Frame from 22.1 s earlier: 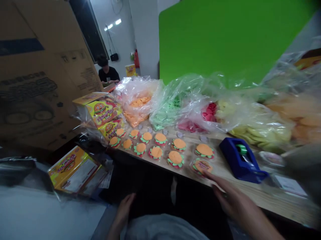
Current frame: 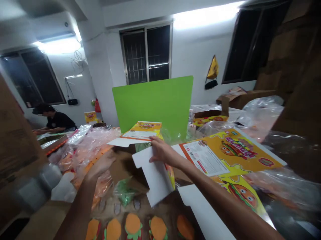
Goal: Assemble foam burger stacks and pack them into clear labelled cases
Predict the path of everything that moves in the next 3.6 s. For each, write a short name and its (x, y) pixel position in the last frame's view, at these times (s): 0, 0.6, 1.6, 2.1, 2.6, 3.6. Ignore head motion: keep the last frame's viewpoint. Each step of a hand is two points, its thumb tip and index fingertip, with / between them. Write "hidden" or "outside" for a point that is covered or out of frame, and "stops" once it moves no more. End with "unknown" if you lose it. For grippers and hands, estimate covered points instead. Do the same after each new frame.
yellow burger-print cardboard display box: (143, 157) (141, 149) (143, 146) (148, 155) (147, 161) (151, 159)
right hand: (150, 161)/(148, 149) (153, 138)/(163, 134) (159, 138)/(167, 135) (164, 144)/(172, 136) (164, 152)/(151, 144) (154, 160)/(153, 136)

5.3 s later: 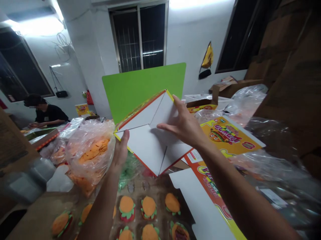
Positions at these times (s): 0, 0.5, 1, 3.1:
yellow burger-print cardboard display box: (153, 132) (168, 131) (100, 156) outside

